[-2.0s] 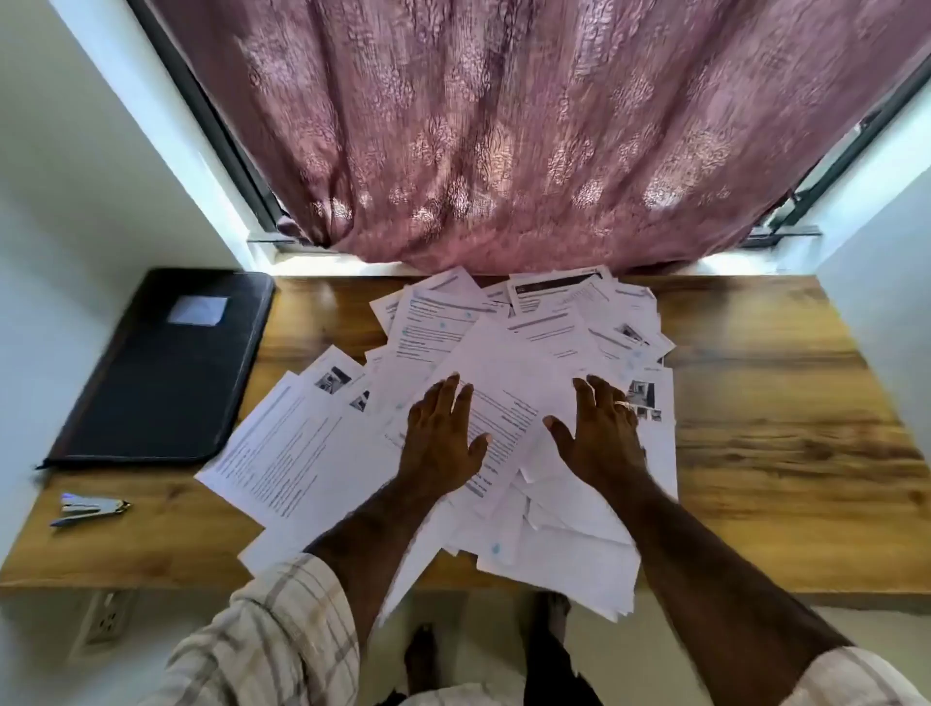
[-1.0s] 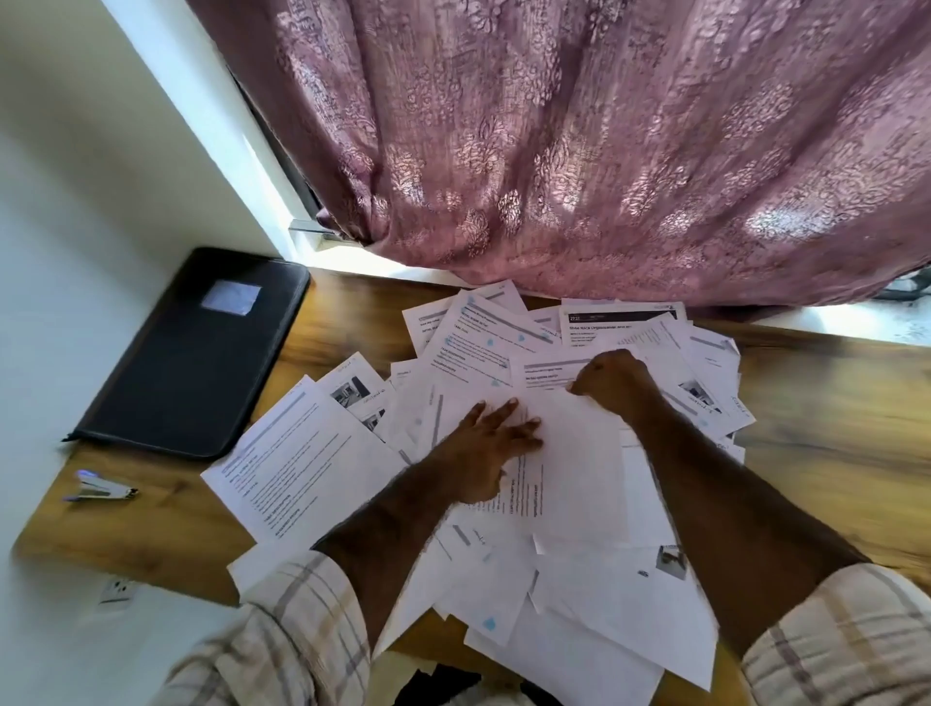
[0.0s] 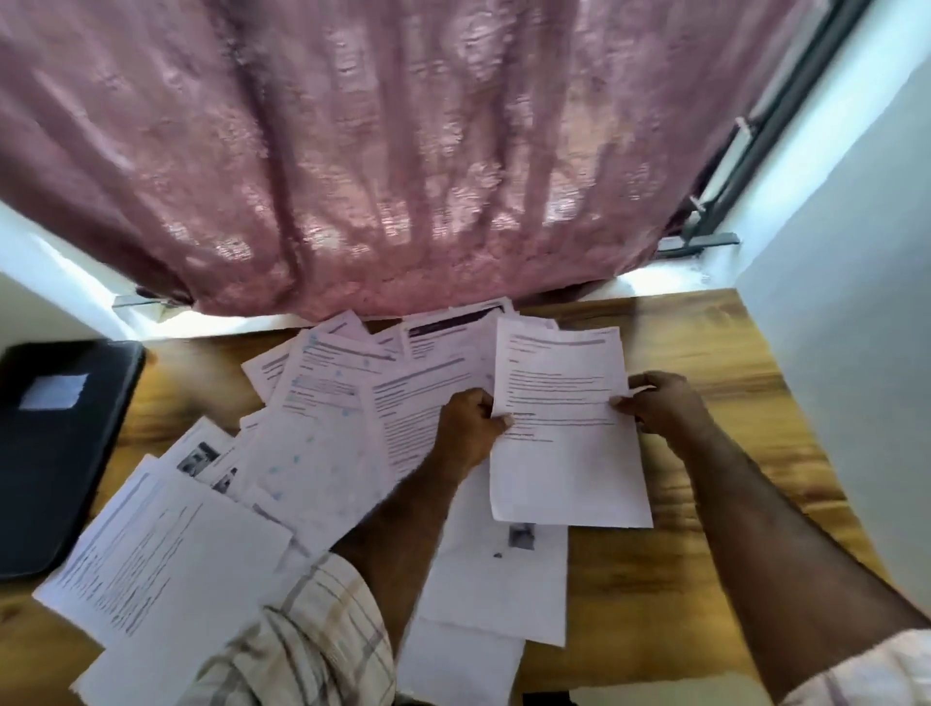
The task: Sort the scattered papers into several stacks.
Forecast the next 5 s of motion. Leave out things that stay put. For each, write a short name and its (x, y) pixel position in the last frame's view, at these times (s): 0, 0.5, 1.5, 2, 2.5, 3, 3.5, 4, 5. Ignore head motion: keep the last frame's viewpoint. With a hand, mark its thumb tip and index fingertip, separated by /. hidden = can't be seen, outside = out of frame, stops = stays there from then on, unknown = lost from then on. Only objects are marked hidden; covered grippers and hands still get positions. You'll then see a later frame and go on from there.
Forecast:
printed text sheet: (564, 425) (669, 382) (696, 373) (696, 373) (696, 373) (696, 373) (696, 373) (696, 373) hidden
printed text sheet: (419, 410) (419, 410) (423, 452) (360, 434) (378, 457) (417, 447) (497, 430) (637, 408) (698, 380)
text sheet with faint blue marks: hidden hidden hidden (463, 421) (479, 441) (503, 439) (584, 431) (726, 479) hidden
left hand: (515, 419)/(500, 414) (651, 387)/(632, 379) (375, 430)/(339, 436) (319, 421)/(307, 405) (341, 446)/(327, 422) (382, 429)/(372, 408) (460, 404)/(458, 386) (587, 384)/(581, 377) (472, 400)/(454, 399)
right hand: (610, 405)/(621, 392) (683, 411)/(705, 380) (461, 428)/(487, 414) (486, 402)/(497, 402) (516, 405)/(545, 374) (524, 414)/(528, 402) (591, 366)/(577, 373) (707, 393)/(714, 381) (582, 398)/(585, 394)

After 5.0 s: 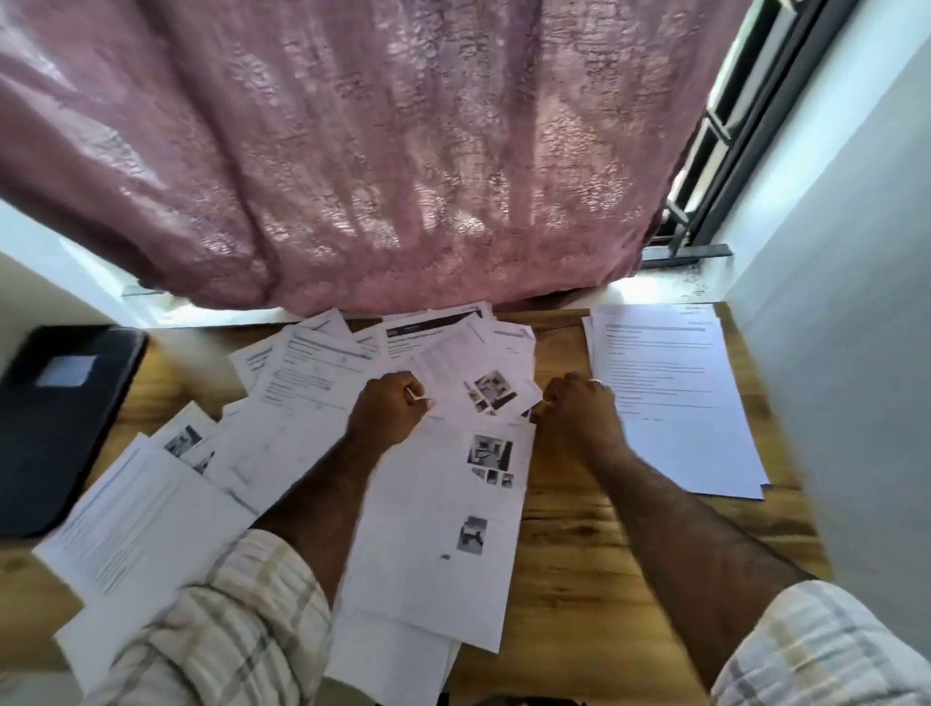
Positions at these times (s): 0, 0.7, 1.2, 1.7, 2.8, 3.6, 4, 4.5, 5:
printed text sheet: (404, 488) (265, 505) (279, 397) (276, 398) (479, 434) (664, 400) stops
text sheet with blue dots: (291, 408) (291, 408) (285, 388) (271, 387) (439, 364) hidden hidden hidden hidden
sheet with photos and QR code: (458, 536) (458, 536) (458, 536) (458, 536) (458, 536) (458, 536) (458, 536) (448, 520) (480, 489)
left hand: (434, 403)/(416, 400) (325, 433)/(310, 432) (263, 423)/(223, 409) (257, 411)/(257, 391) (444, 413)/(435, 401) (610, 403)/(592, 391) (421, 418)/(399, 422) (411, 480)/(377, 466) (435, 460)/(436, 446)
right hand: (542, 407)/(548, 403) (439, 448)/(446, 437) (430, 427)/(434, 410) (385, 432)/(402, 417) (536, 418)/(541, 405) (720, 416)/(737, 394) (567, 433)/(570, 424) (496, 496)/(511, 495) (554, 465)/(549, 467)

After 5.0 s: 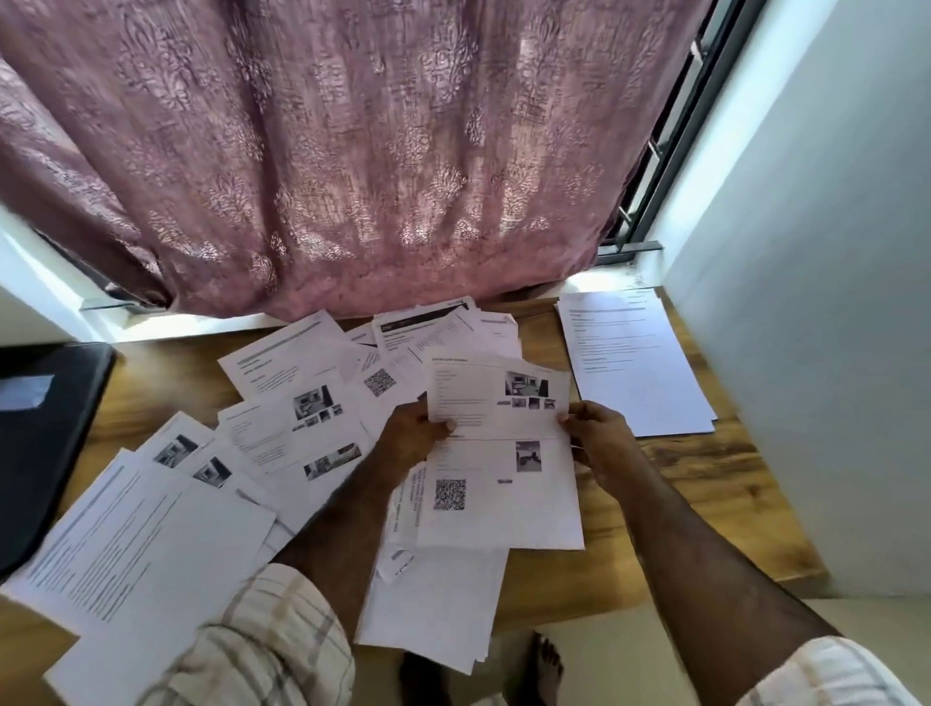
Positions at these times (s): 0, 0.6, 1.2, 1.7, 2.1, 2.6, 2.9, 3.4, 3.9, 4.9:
printed text sheet: (633, 361) (646, 344) stops
sheet with photos and QR code: (499, 448) (533, 432) (618, 512) (622, 503) (622, 503) (622, 503) (622, 503) (622, 503) (622, 503) hidden
sheet with photos and QR code: (415, 364) (415, 364) (415, 364) (415, 364) (415, 364) (462, 400) (470, 409) (482, 401) (594, 466) (625, 490)
sheet with photos and QR code: (303, 448) (303, 448) (303, 448) (303, 448) (303, 448) (303, 448) (303, 448) (303, 446) (351, 460) (364, 464)
left hand: (456, 427)/(453, 417) (483, 425)/(479, 417) (573, 496)/(555, 470) (494, 453)/(470, 435) (417, 450)/(399, 423) (419, 439)/(388, 404) (407, 434)/(391, 413) (367, 441)/(316, 422) (492, 472)/(470, 444) (316, 473)/(274, 460)
right hand: (563, 414)/(558, 418) (623, 398)/(630, 389) (656, 471)/(679, 468) (611, 463)/(625, 471) (469, 446)/(483, 451) (483, 415)/(495, 413) (500, 414)/(513, 414) (512, 399)/(520, 389) (631, 481)/(645, 469) (439, 474)/(453, 463)

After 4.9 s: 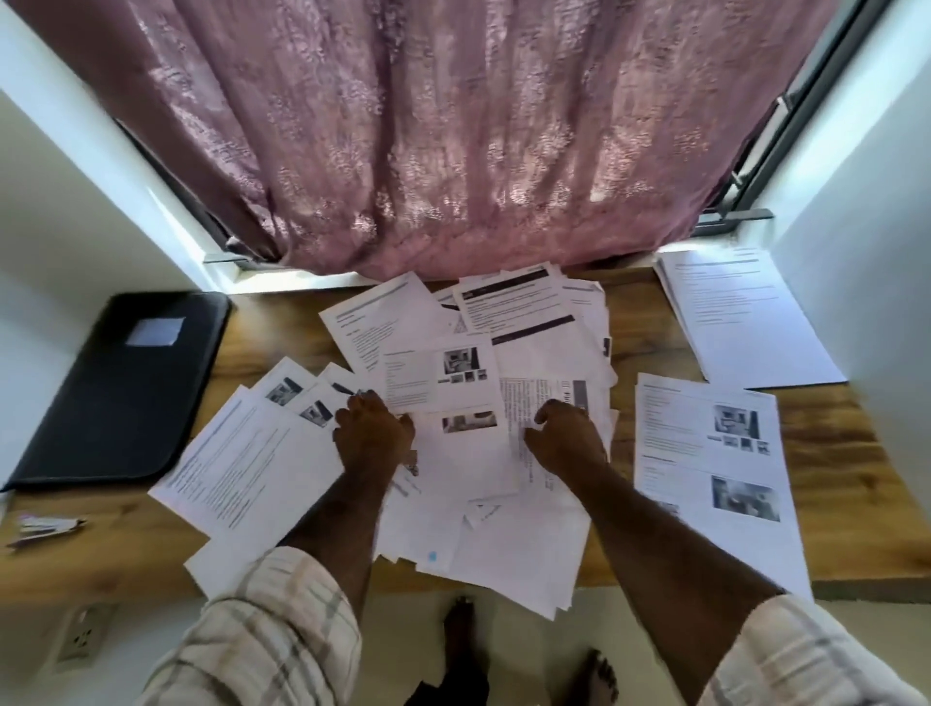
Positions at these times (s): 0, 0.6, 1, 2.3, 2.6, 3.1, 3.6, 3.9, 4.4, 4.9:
sheet with photos and QR code: (448, 419) (453, 405) (575, 398) (435, 399) (439, 397) (448, 395) (499, 309) (522, 366) (499, 410) (484, 386)
sheet with photos and QR code: (284, 387) (284, 387) (284, 387) (280, 373) (278, 369) (269, 375) (347, 347) (422, 385) (412, 448) (422, 449)
left hand: (408, 420)/(371, 405) (417, 389)/(385, 382) (519, 395)/(514, 392) (305, 392)/(297, 384) (310, 398)/(306, 380) (321, 386)/(332, 360) (373, 285)/(381, 269) (449, 307)/(442, 283) (371, 418)/(332, 424) (414, 430)/(410, 426)
right hand: (527, 431)/(539, 422) (485, 399)/(489, 401) (629, 403)/(631, 401) (456, 392)/(460, 384) (457, 393)/(462, 387) (468, 389)/(471, 381) (532, 298)/(534, 295) (521, 370)/(534, 366) (512, 411)/(514, 406) (460, 419)/(470, 399)

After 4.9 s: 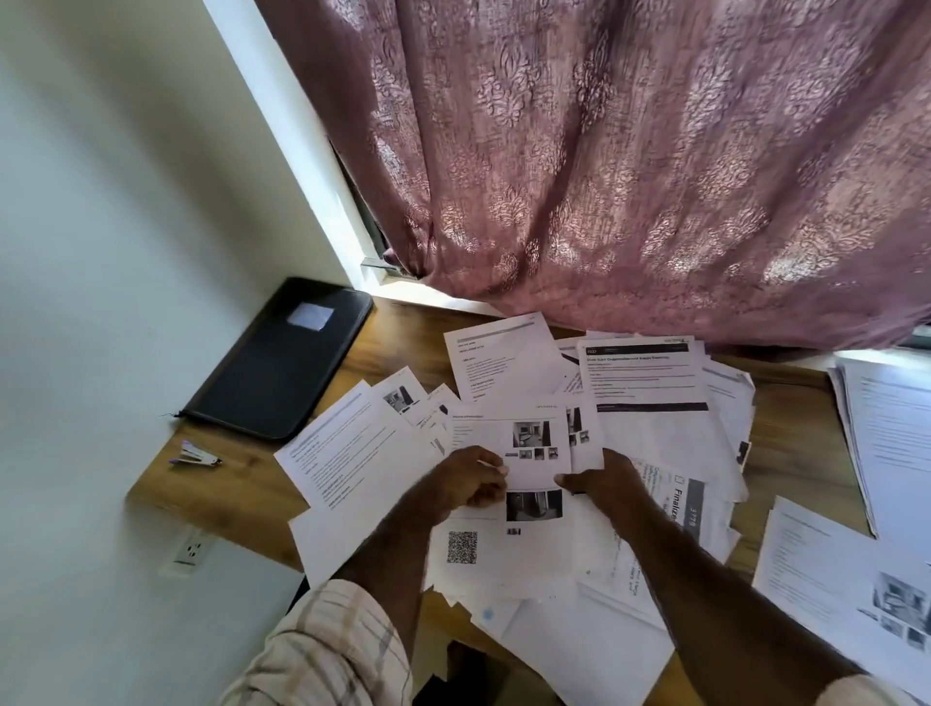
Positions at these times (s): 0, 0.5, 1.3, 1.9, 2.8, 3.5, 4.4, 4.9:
sheet with photos and QR code: (506, 499) (521, 442) (500, 395) (532, 351) (709, 613) hidden hidden hidden
sheet with photos and QR code: (400, 397) (390, 389) (399, 377) (455, 316) (616, 536) (823, 674) (841, 614) (841, 614)
sheet with grey banner and bold title: (662, 524) (662, 524) (662, 524) (662, 524) (662, 524) (662, 524) (596, 500) (636, 466)
left hand: (504, 479)/(500, 472) (416, 401)/(410, 409) (399, 344)/(404, 342) (482, 229)/(475, 224) (625, 432)/(602, 401) (795, 614)/(784, 516) (603, 479)/(595, 431) (645, 432)/(624, 415)
right hand: (553, 483)/(568, 464) (586, 456)/(585, 443) (569, 415)/(579, 399) (590, 359)/(589, 341) (655, 521)/(660, 499) outside (688, 555)/(711, 555) (700, 515)/(731, 522)

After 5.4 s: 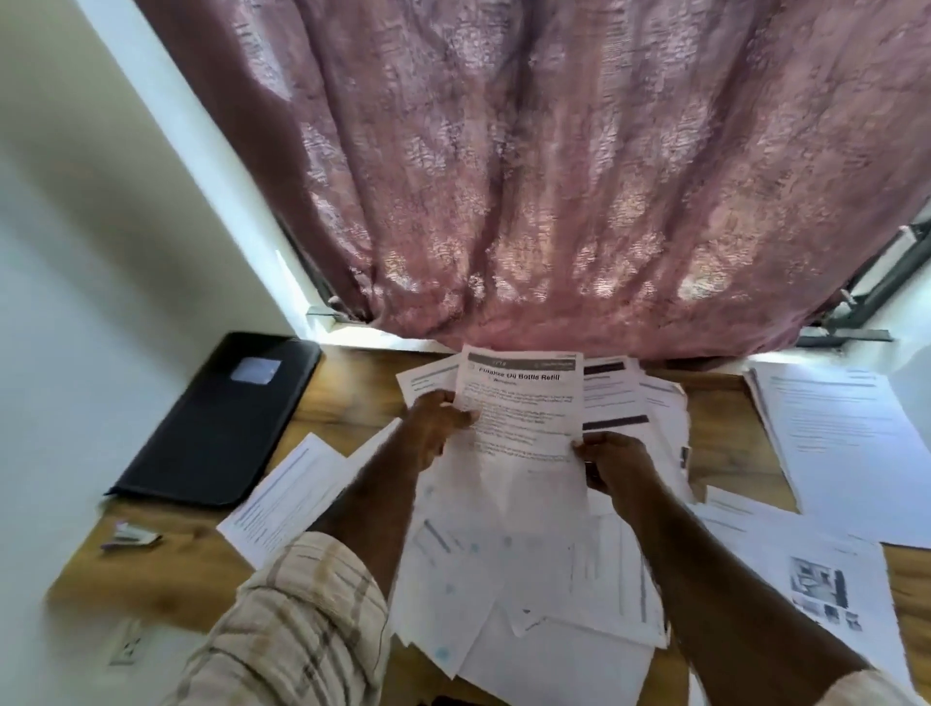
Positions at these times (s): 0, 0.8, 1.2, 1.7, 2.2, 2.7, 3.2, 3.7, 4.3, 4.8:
sheet with grey banner and bold title: (516, 437) (367, 419) (358, 416) (358, 416) (358, 416) (358, 416) hidden hidden hidden hidden
sheet with two black bands: (614, 408) (614, 408) (614, 408) (597, 428) (532, 407) (368, 407) (361, 414) stops
printed text sheet: (604, 575) (604, 575) (604, 575) (604, 575) (604, 575) (604, 575) (604, 575) (604, 575) (554, 440) (656, 467)
left hand: (481, 416)/(475, 407) (322, 425)/(315, 414) (440, 412)/(428, 399) (564, 425)/(541, 417) (489, 402)/(481, 409) (323, 412)/(318, 418) (342, 415)/(320, 405) (499, 465)/(489, 447) (501, 425)/(492, 419) (620, 452)/(619, 453)
right hand: (574, 455)/(576, 449) (396, 415)/(403, 412) (524, 418)/(524, 425) (632, 442)/(665, 432) (570, 415)/(582, 418) (404, 418)/(421, 398) (422, 417)/(429, 411) (549, 502)/(561, 461) (617, 443)/(659, 397) (736, 483)/(737, 479)

